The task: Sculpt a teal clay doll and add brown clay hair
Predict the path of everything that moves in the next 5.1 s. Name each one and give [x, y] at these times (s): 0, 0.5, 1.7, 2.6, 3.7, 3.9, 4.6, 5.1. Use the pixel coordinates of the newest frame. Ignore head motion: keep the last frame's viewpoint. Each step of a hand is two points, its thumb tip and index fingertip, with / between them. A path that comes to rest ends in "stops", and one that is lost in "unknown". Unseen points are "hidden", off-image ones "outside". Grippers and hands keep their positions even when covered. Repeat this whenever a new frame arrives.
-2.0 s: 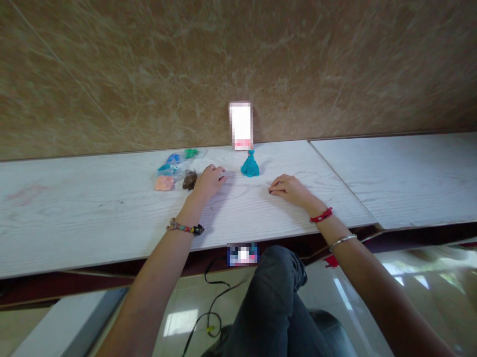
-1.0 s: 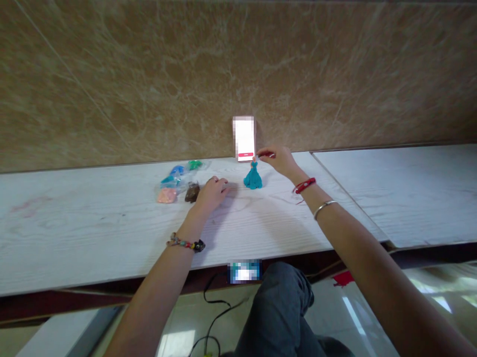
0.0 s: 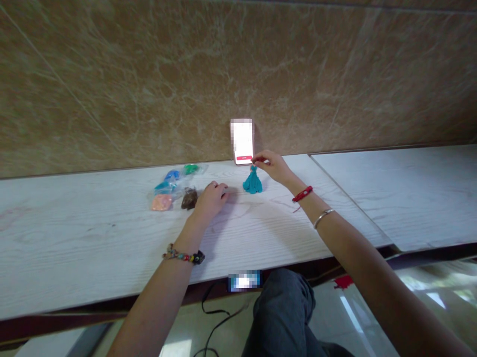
small brown clay strip: [253, 162] [262, 205] [263, 208] [262, 203] [268, 210] [263, 208] [283, 203] [281, 207]
left hand: [228, 193]/[227, 188] [230, 192]/[229, 189] [245, 197]/[246, 194] [262, 203]/[260, 208] [236, 194]/[235, 189] stops
right hand: [255, 163]/[250, 163] [262, 205]/[259, 207] [266, 209]/[259, 203] [264, 205]/[263, 207] [273, 213]/[266, 210] [267, 212]/[261, 210] [285, 211]/[276, 210] [283, 208]/[279, 209]

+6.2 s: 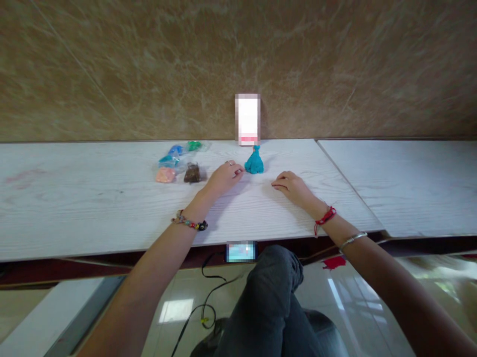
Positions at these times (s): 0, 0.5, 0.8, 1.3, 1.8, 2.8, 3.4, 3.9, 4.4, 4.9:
small brown clay strip: [274, 184] [269, 186] [265, 185] [260, 178] [263, 187] [265, 192] [265, 192] [266, 191] stops
left hand: [242, 172]/[244, 174] [250, 178]/[252, 178] [262, 183]/[262, 183] [261, 179]/[260, 183] [238, 174]/[239, 177] stops
right hand: [275, 185]/[270, 187] [271, 186]/[268, 188] [266, 186]/[263, 187] [261, 181]/[259, 182] [263, 186]/[261, 190] [269, 201]/[262, 195] [267, 191]/[260, 192] [270, 193]/[263, 188] [272, 193]/[266, 194] [273, 189]/[267, 189]

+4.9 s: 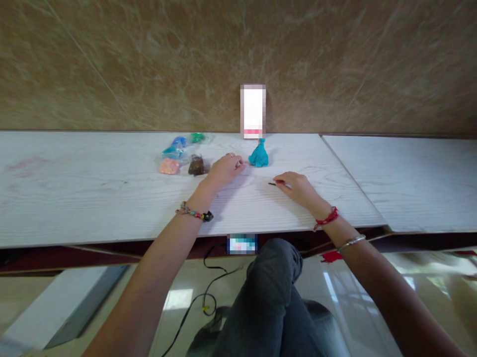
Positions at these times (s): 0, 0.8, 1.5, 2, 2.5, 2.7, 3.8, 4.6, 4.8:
small brown clay strip: [272, 183] [272, 178] [270, 176] [272, 168] stops
left hand: [244, 165]/[242, 168] [254, 172]/[255, 172] [251, 172]/[252, 174] [249, 148]/[249, 151] [261, 147]/[260, 147] [259, 146]/[259, 142] [243, 167]/[258, 155] [244, 165]/[257, 146] [240, 161]/[254, 142]
right hand: [277, 183]/[272, 183] [275, 181]/[272, 181] [272, 179]/[269, 176] [273, 167]/[273, 170] [263, 152]/[263, 144] [263, 156]/[263, 143] [260, 163]/[257, 145] [260, 162]/[259, 141] [262, 158]/[262, 139]

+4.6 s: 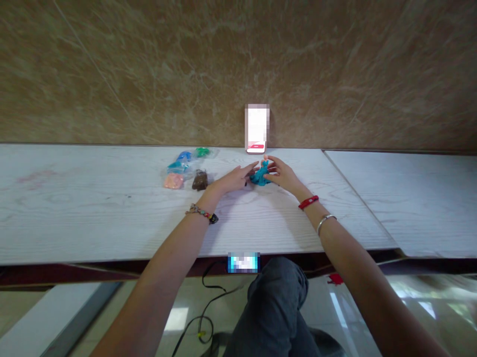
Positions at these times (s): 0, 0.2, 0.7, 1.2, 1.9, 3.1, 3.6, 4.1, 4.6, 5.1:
left hand: [247, 180]/[260, 162] [244, 176]/[258, 158] [239, 180]/[252, 168] [242, 177]/[255, 161] [240, 177]/[254, 162] [241, 167]/[250, 162] [241, 169]/[249, 165] [240, 169]/[248, 166] [238, 169]/[245, 166] [236, 172]/[244, 168]
right hand: [264, 178]/[263, 157] [266, 174]/[266, 155] [275, 176]/[270, 168] [269, 174]/[267, 162] [268, 179]/[270, 157] [279, 176]/[277, 177] [280, 178]/[279, 183] [281, 179]/[282, 182] [281, 186]/[277, 188] [280, 203]/[274, 195]

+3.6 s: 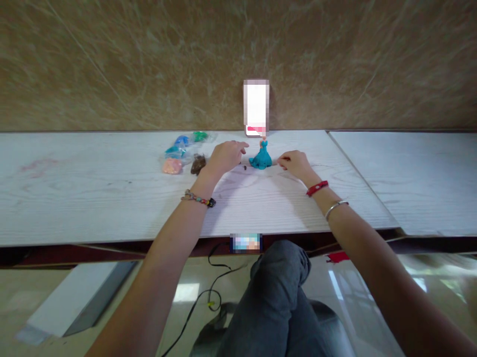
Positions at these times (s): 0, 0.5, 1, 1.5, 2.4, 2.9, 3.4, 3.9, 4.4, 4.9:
small brown clay strip: [279, 163] [283, 163] [280, 169] [278, 174] [279, 174] [278, 177] [278, 177] [279, 178] [277, 179] [279, 169]
right hand: [280, 161]/[279, 166] [281, 161]/[282, 165] [281, 169]/[276, 171] [280, 186]/[273, 178] [281, 185]/[275, 177] [280, 178]/[274, 176] [278, 178]/[276, 181] [281, 180]/[276, 180] [278, 180]/[273, 181] [280, 170]/[275, 169]

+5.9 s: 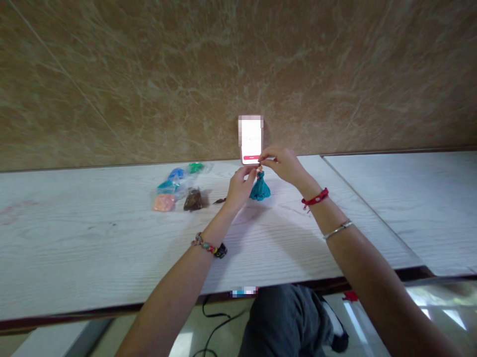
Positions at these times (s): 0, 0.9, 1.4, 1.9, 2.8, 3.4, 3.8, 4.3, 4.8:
small brown clay strip: [260, 162] [258, 165] [258, 166] [257, 165] [261, 172] [281, 200] [280, 201] [274, 214] [276, 216]
left hand: [254, 170]/[258, 167] [252, 169]/[258, 166] [253, 170]/[259, 166] [257, 167]/[259, 171] [261, 171]/[263, 176] [244, 198]/[241, 199] [242, 186]/[241, 189] [243, 190]/[241, 189] [239, 186]/[236, 185]
right hand: [262, 161]/[258, 164] [261, 163]/[258, 166] [262, 163]/[258, 166] [259, 164]/[256, 168] [261, 174]/[258, 176] [279, 203]/[281, 203] [279, 203]/[277, 207] [273, 214]/[270, 216] [281, 228]/[273, 220]

